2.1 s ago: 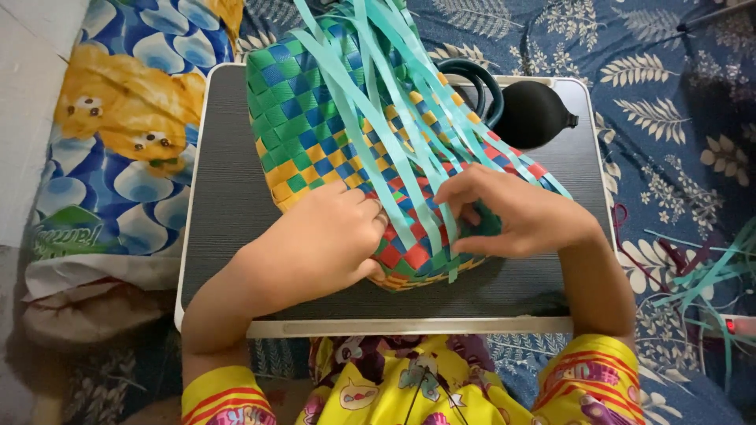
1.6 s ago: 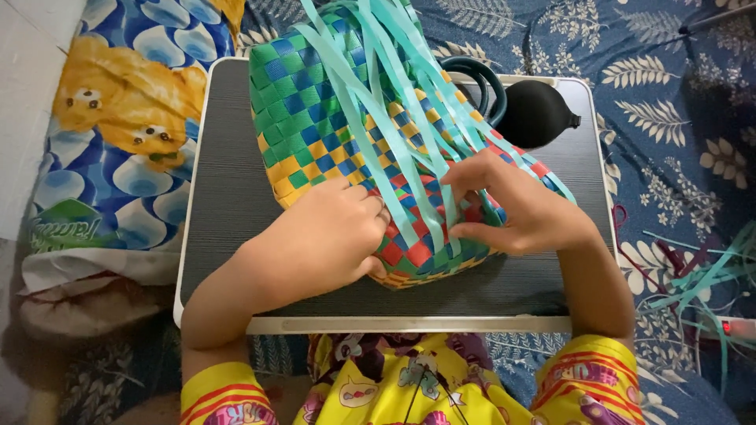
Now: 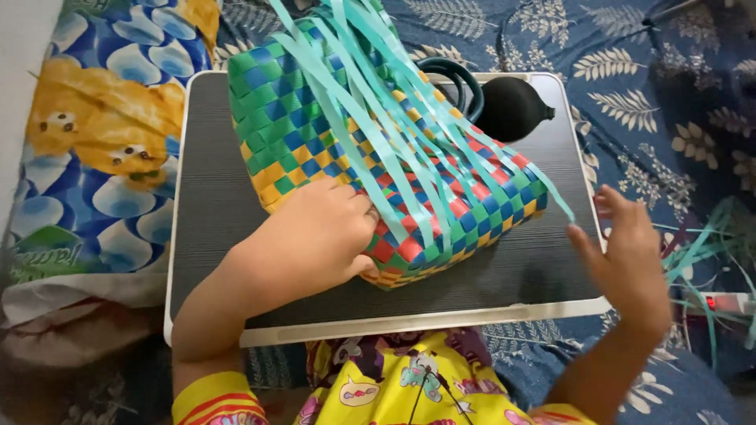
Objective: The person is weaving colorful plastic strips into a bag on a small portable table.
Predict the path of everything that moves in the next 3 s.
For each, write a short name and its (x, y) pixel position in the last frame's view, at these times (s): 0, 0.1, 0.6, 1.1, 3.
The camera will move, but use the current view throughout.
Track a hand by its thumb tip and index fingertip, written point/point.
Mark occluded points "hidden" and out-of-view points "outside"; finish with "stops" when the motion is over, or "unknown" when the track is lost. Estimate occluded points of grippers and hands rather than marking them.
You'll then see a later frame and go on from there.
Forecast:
multicolored woven plastic bag: (369, 153) (367, 154) (365, 152) (365, 153) (337, 154)
turquoise plastic strip: (541, 177) (564, 207) (569, 210) (610, 259) (584, 234)
left hand: (373, 273)/(357, 233) (372, 272)/(356, 232) (370, 271)/(354, 229) (366, 272)/(351, 231) (304, 247)/(295, 239)
right hand: (568, 233)/(600, 194) (561, 231)/(588, 205) (588, 253)/(586, 260) outside/(725, 352) (692, 276)/(693, 285)

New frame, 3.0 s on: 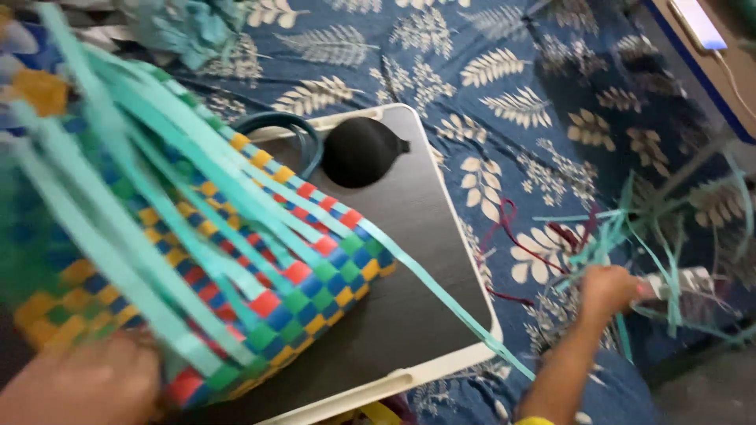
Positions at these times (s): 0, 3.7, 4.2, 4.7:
multicolored woven plastic bag: (165, 242) (58, 333) (35, 343) (32, 344)
left hand: (128, 370)/(116, 362) outside outside outside

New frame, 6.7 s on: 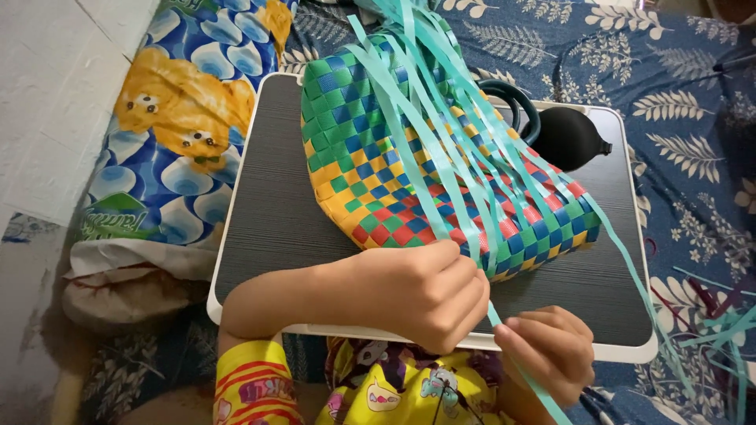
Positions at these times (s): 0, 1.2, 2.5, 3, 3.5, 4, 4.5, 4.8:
multicolored woven plastic bag: (428, 159) (426, 165) (423, 167) (427, 166) (429, 164) (430, 167) (429, 170) (414, 174)
turquoise plastic strip: (532, 384) (526, 383) (512, 382) (467, 390) (476, 376) (622, 364) (703, 193) (643, 182)
left hand: (489, 287)/(451, 292) (409, 277)/(410, 266) (402, 281)/(399, 259) (402, 272)/(389, 262) (403, 279)/(389, 263) (414, 295)/(424, 251) (408, 303)/(418, 253) (380, 307)/(366, 271)
right hand: (496, 338)/(497, 326) (486, 319)/(479, 313) (469, 310)/(468, 315) (442, 326)/(435, 315) (442, 311)/(438, 295) (561, 265)/(547, 266) (619, 181)/(611, 180) (592, 198)/(581, 198)

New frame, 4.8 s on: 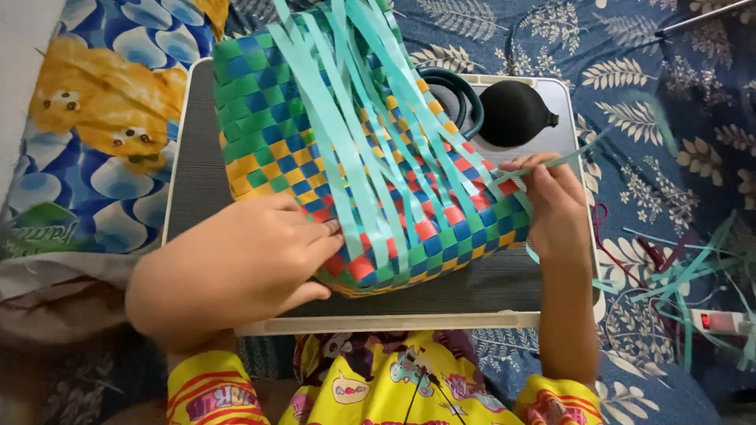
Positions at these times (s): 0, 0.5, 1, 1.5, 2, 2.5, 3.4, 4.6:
multicolored woven plastic bag: (354, 159) (341, 176) (337, 174) (337, 175) (339, 175) (335, 173) (338, 172) (332, 175)
turquoise plastic strip: (581, 151) (596, 285) (557, 350) (529, 356) (559, 346) (577, 338) (551, 355) (515, 349)
left hand: (330, 300)/(312, 265) (323, 323)/(289, 298) (320, 323)/(297, 290) (322, 320)/(285, 291) (322, 316)/(284, 291) (315, 294)/(296, 286) (319, 309)/(292, 285) (325, 309)/(294, 287)
right hand: (536, 170)/(526, 171) (523, 246)/(513, 249) (507, 281)/(502, 285) (495, 300)/(492, 297) (493, 292)/(493, 291) (507, 282)/(499, 281) (487, 277)/(487, 271) (482, 260)/(497, 191)

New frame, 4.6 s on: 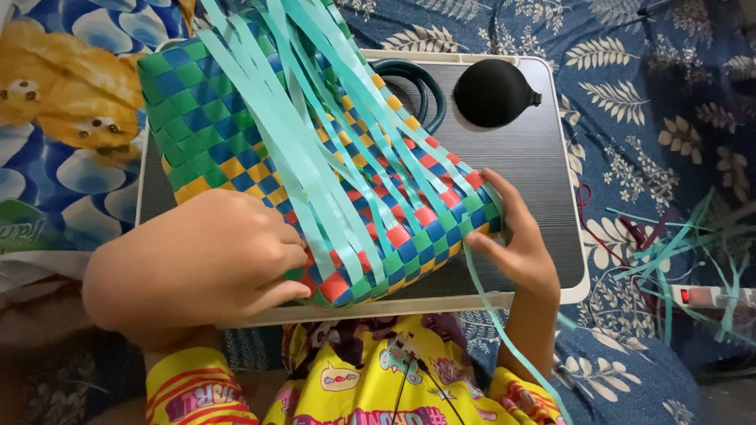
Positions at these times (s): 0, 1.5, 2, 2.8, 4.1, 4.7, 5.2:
multicolored woven plastic bag: (310, 163) (316, 177) (317, 170) (318, 175) (309, 172) (315, 173) (315, 174)
turquoise plastic strip: (502, 334) (452, 161) (443, 159) (447, 113) (424, 120) (454, 116) (425, 122)
left hand: (307, 303)/(274, 281) (330, 311)/(252, 301) (323, 313)/(261, 283) (323, 320)/(255, 288) (333, 308)/(257, 282) (331, 311)/(269, 283) (339, 311)/(270, 285)
right hand: (468, 245)/(482, 175) (509, 96)/(478, 55) (464, 219)/(469, 210) (453, 146)/(456, 146) (465, 224)/(462, 213) (455, 209)/(454, 200) (456, 204)/(448, 197)

